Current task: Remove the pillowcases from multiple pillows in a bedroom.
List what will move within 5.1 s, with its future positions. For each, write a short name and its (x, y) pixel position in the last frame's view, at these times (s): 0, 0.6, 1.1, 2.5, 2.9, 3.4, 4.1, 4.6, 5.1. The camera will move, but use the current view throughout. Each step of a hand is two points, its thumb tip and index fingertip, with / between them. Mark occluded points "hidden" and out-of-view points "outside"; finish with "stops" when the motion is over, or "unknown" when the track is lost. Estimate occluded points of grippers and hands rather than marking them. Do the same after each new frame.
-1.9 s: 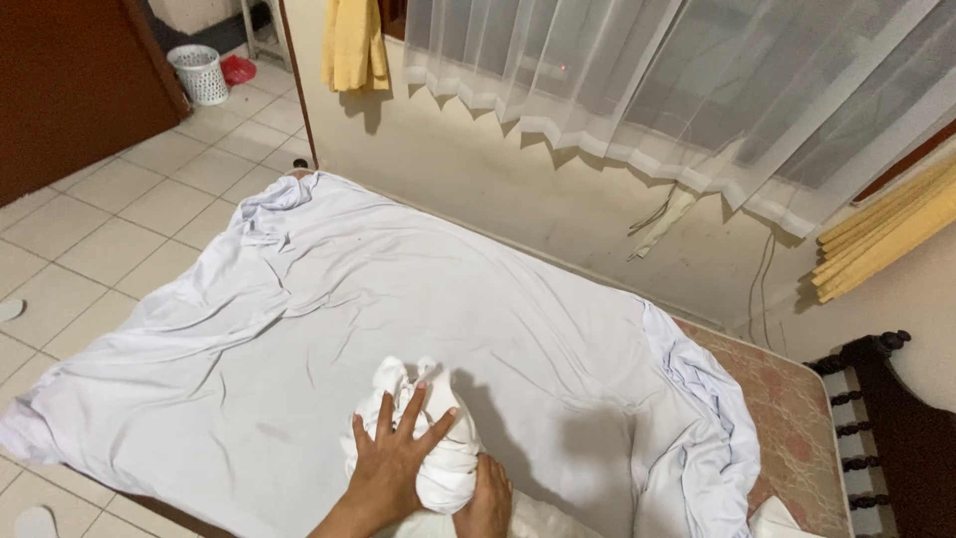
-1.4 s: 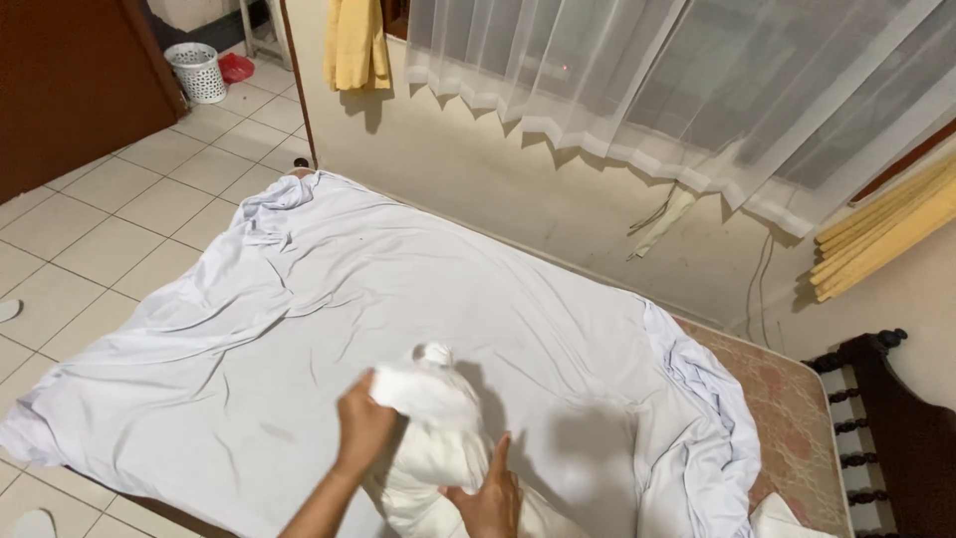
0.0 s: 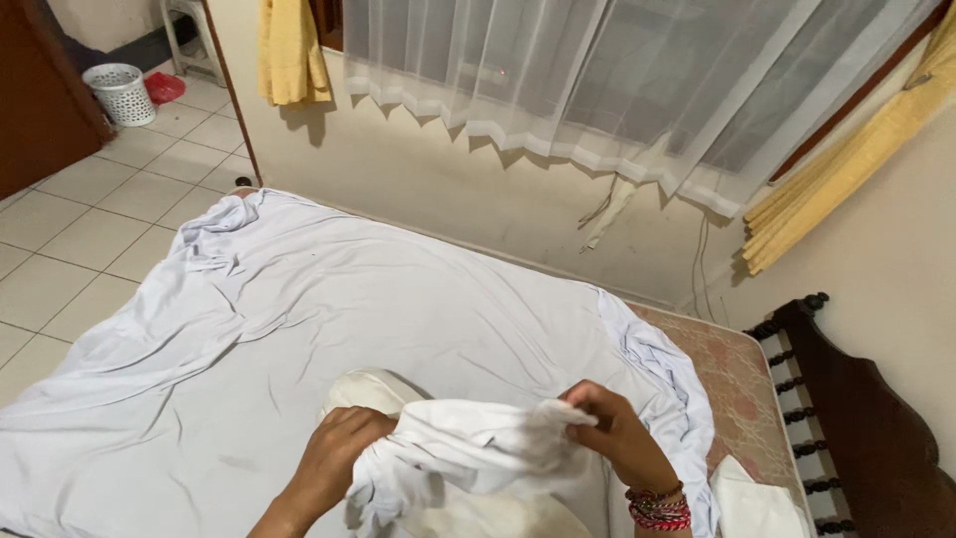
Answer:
white pillowcase: (471, 445) (494, 495) (537, 512) (537, 506) (534, 502) (503, 535) outside outside outside
left hand: (363, 438)/(392, 423) (465, 467)/(491, 453) (507, 492)/(562, 469) (483, 477)/(496, 447) (436, 474)/(432, 451) (405, 497)/(389, 460) outside outside outside
right hand: (562, 436)/(559, 419) (512, 485)/(512, 417) (548, 504)/(537, 458) (578, 479)/(580, 459) (620, 470)/(606, 434) (574, 508)/(567, 456) outside outside outside

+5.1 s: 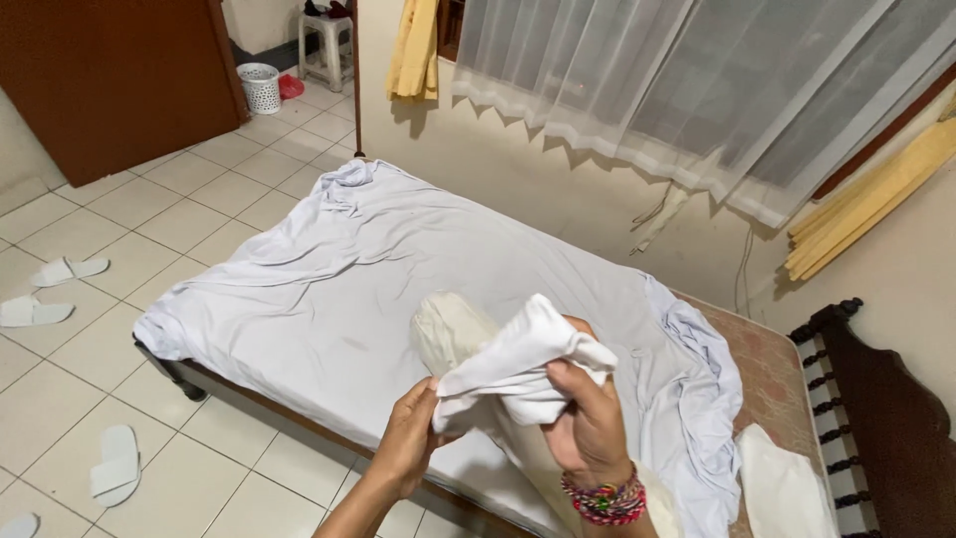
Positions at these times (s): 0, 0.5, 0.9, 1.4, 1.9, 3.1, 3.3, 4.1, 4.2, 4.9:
white pillowcase: (523, 371) (492, 401) (514, 428) (501, 435) (525, 416) (453, 400) (526, 408) (470, 435) (445, 446) (433, 436)
left hand: (432, 381)/(456, 389) (436, 413)/(418, 422) (420, 446)/(418, 420) (424, 429)/(414, 417) (413, 440)/(417, 430) (379, 391)/(375, 370) (392, 423)/(398, 410) (250, 485)/(245, 473) (225, 492)/(219, 485) (224, 506)/(209, 470)
right hand: (554, 364)/(550, 322) (532, 436)/(508, 404) (583, 425)/(571, 415) (603, 395)/(588, 370) (620, 375)/(627, 367) (457, 394)/(455, 380) (392, 427)/(392, 385) (413, 459)/(395, 429) (419, 447)/(408, 432) (348, 466)/(357, 441)

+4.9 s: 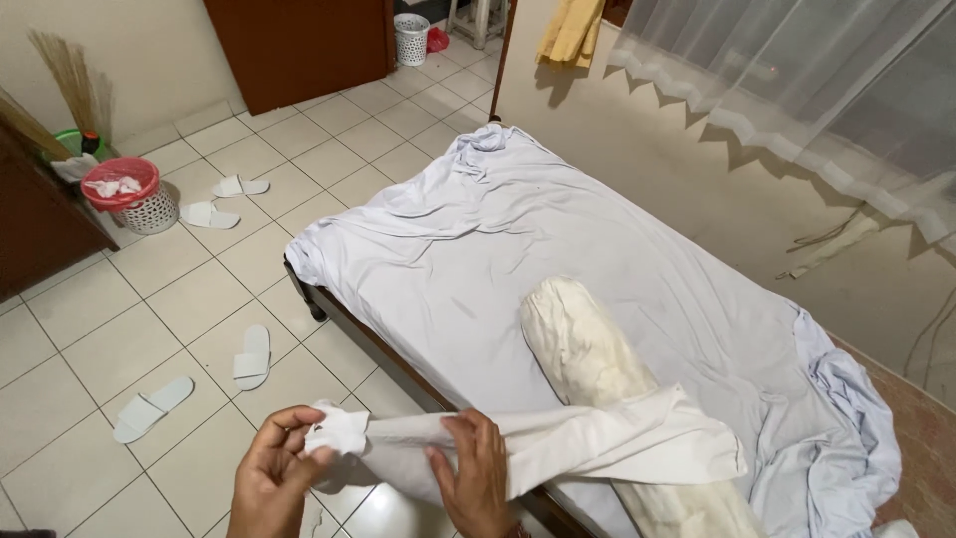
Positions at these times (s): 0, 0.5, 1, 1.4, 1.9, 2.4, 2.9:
white pillowcase: (523, 448) (472, 456) (340, 426) (278, 460) (297, 455) (406, 441) (447, 473)
left hand: (326, 453)/(320, 415) (270, 426)/(265, 419) (83, 430)/(72, 405) (10, 428)/(11, 385) (55, 407)/(62, 386) (234, 360)/(232, 348) (313, 359)/(313, 336)
right hand: (435, 448)/(448, 426) (456, 448)/(455, 426) (504, 427)/(511, 424) (448, 425)/(439, 428) (485, 439)/(496, 423) (554, 450)/(549, 456) (547, 495)/(541, 500)

